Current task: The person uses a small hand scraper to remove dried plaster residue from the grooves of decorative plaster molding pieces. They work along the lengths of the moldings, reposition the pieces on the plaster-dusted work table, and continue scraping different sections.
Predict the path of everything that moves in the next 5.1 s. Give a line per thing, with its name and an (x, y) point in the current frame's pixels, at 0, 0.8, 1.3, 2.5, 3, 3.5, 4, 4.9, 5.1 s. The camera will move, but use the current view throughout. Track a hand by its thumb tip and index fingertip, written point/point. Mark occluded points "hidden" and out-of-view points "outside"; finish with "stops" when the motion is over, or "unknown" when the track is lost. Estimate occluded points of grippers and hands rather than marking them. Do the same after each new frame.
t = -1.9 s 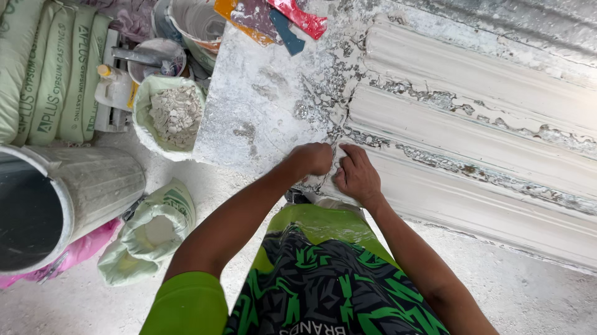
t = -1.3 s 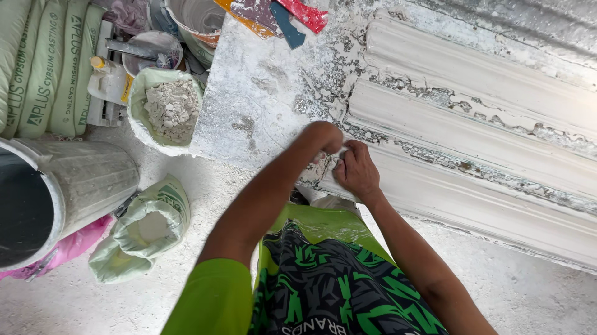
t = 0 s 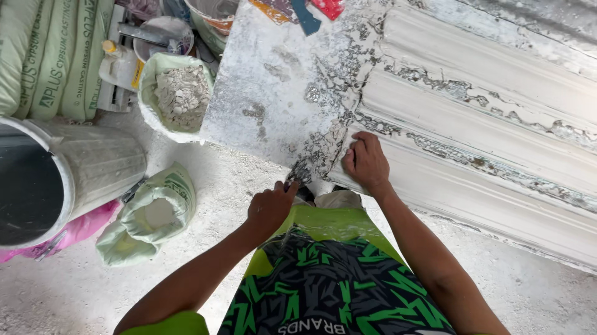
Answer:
small metal hand scraper with purple handle: (294, 178) (319, 146) (307, 144) (284, 111) (286, 181) (300, 166) (320, 130) (211, 75) (221, 94)
left hand: (290, 198)/(297, 179) (306, 165)/(312, 154) (306, 158)/(313, 146) (287, 136)/(275, 113) (275, 210)/(283, 190) (286, 193)/(296, 174) (315, 150)/(320, 136) (218, 87)/(211, 75) (220, 97)/(227, 97)
right hand: (350, 152)/(353, 150) (349, 150)/(353, 147) (350, 149)/(353, 148) (353, 147)/(356, 145) (352, 147)/(356, 145) (351, 148)/(354, 145) (350, 147)/(353, 144) (361, 132)/(370, 128) (368, 118)/(371, 114)

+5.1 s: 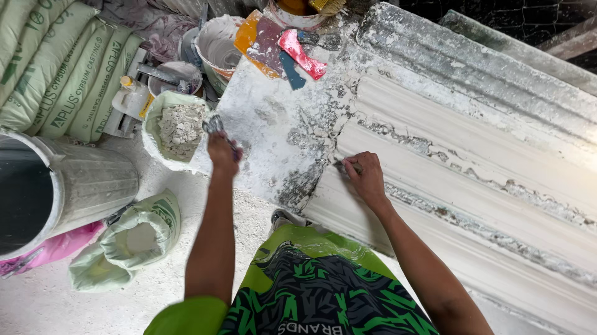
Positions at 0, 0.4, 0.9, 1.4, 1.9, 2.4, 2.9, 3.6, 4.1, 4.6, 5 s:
small metal hand scraper with purple handle: (216, 131) (297, 153) (325, 163) (329, 161) (335, 157) (331, 153) (327, 156) (338, 149) (341, 147) (314, 143) (304, 163)
left hand: (215, 134)/(222, 134) (298, 173)/(283, 155) (316, 187)/(317, 170) (317, 176)/(317, 171) (328, 173)/(328, 171) (324, 168)/(321, 167) (318, 170)/(315, 166) (335, 161)/(333, 159) (335, 162)/(333, 160) (334, 134)/(329, 137) (291, 183)/(299, 165)
right hand: (345, 163)/(348, 160) (328, 139)/(331, 141) (324, 135)/(331, 147) (337, 137)/(333, 140) (341, 127)/(343, 144) (342, 128)/(335, 138) (340, 136)/(337, 142) (355, 146)/(358, 148) (352, 148)/(356, 149) stops

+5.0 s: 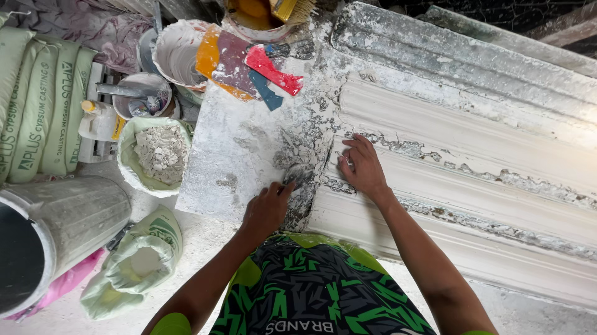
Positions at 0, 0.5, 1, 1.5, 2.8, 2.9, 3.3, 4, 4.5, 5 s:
small metal hand scraper with purple handle: (295, 179) (313, 145) (298, 145) (298, 140) (194, 130) (208, 135) (236, 161) (206, 117) (318, 179) (358, 210)
left hand: (285, 202)/(289, 181) (309, 166)/(310, 156) (292, 167)/(297, 152) (300, 157)/(300, 147) (214, 155)/(185, 137) (232, 159)/(211, 139) (230, 185)/(227, 178) (206, 140)/(196, 114) (307, 197)/(308, 179) (355, 226)/(355, 217)
right hand: (342, 159)/(347, 160) (346, 161)/(349, 157) (351, 167)/(354, 157) (369, 197)/(374, 185) (355, 201)/(354, 194) (351, 203)/(351, 196) (334, 194)/(332, 188) (346, 203)/(342, 198) (348, 234)/(349, 231) (357, 237)/(363, 206)

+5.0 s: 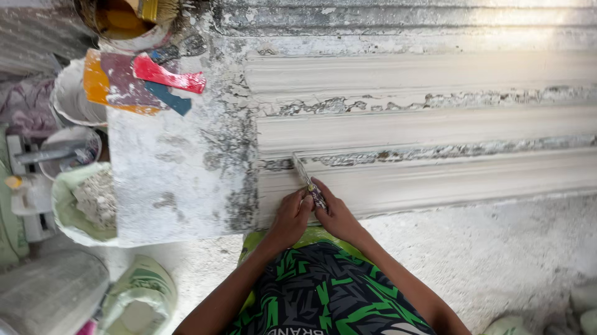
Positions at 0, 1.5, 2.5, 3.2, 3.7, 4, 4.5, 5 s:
small metal hand scraper with purple handle: (309, 182) (306, 171) (361, 163) (260, 171) (179, 198) (120, 191) (192, 141) (315, 164)
left hand: (310, 199)/(310, 191) (299, 182)/(294, 173) (352, 172)/(348, 166) (246, 188)/(237, 174) (189, 202)/(198, 196) (142, 194)/(116, 193) (202, 163)/(181, 148) (298, 175)/(300, 161)
right hand: (316, 208)/(312, 176) (326, 175)/(309, 166) (374, 168)/(360, 157) (274, 176)/(261, 162) (255, 221)/(234, 201) (254, 215)/(242, 201) (325, 193)/(322, 183) (366, 234)/(365, 226)

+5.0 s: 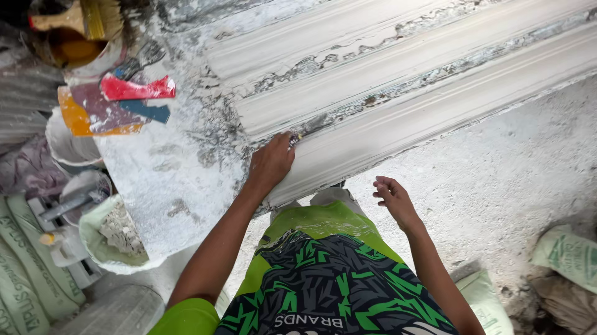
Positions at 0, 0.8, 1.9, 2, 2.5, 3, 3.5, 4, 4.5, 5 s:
small metal hand scraper with purple handle: (306, 131) (345, 112) (390, 96) (383, 99) (407, 88) (452, 71) (497, 54) (538, 37) (514, 46) (553, 30)
left hand: (293, 147)/(291, 133) (321, 113)/(334, 105) (370, 94)/(381, 85) (365, 97)/(380, 87) (384, 86)/(402, 75) (429, 69)/(444, 61) (479, 51)/(484, 47) (519, 38)/(525, 32) (498, 48)/(509, 39) (535, 24)/(550, 18)
right hand: (378, 185)/(376, 179) (425, 147)/(430, 132) (443, 139)/(449, 125) (459, 137)/(466, 124) (515, 123)/(519, 110) (506, 122)/(510, 109) (497, 129)/(501, 118) (530, 116)/(540, 105) outside outside

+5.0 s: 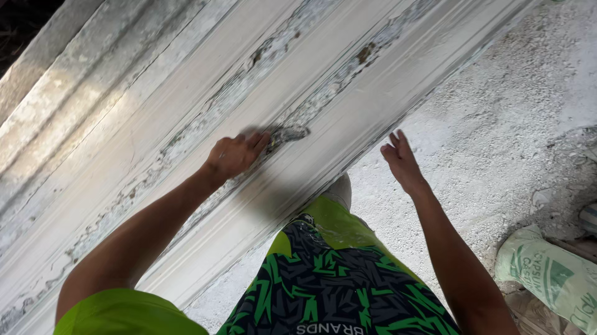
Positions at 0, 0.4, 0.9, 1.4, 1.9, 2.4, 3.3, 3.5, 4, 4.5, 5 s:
small metal hand scraper with purple handle: (283, 136) (358, 70) (405, 30) outside outside outside outside outside outside outside outside
left hand: (252, 145)/(270, 128) (323, 91)/(340, 68) (374, 51)/(384, 34) (424, 2)/outside outside outside outside outside outside outside outside
right hand: (379, 145)/(394, 129) (388, 152)/(385, 139) (469, 87)/(461, 87) (517, 33)/(504, 36) outside outside outside outside outside outside outside

